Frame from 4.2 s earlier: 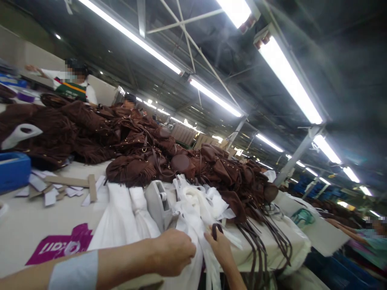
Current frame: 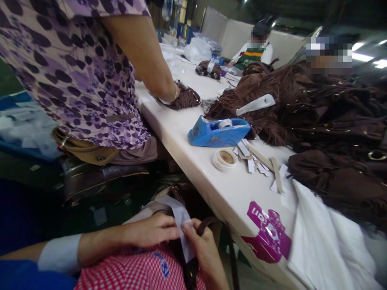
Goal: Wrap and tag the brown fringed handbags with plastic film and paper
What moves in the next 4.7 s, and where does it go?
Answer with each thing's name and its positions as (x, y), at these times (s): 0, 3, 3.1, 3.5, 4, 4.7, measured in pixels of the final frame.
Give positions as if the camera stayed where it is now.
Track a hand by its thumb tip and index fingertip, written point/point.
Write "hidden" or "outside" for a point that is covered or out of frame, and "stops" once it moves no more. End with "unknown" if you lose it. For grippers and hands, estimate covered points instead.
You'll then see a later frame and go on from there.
translucent plastic film strip: (181, 222) hidden hidden (184, 233) (181, 226) (183, 231)
left hand: (179, 231)/(178, 236) (225, 168)/(224, 159) (226, 174)/(221, 166) (190, 241)/(184, 248) (191, 243)/(187, 250) (194, 247)/(189, 256)

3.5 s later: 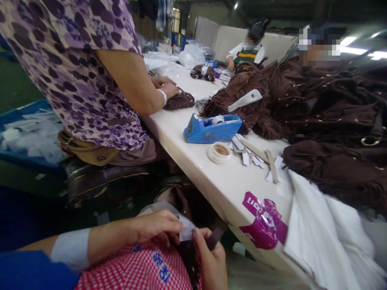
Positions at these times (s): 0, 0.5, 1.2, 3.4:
translucent plastic film strip: (181, 226) (179, 220) (181, 225) (192, 225)
left hand: (186, 231)/(183, 241) (189, 236)/(185, 242) (192, 239)/(187, 249) (222, 152)/(218, 154)
right hand: (196, 230)/(194, 244) (193, 229)/(189, 244) (193, 234)/(192, 227) (207, 230)/(202, 237)

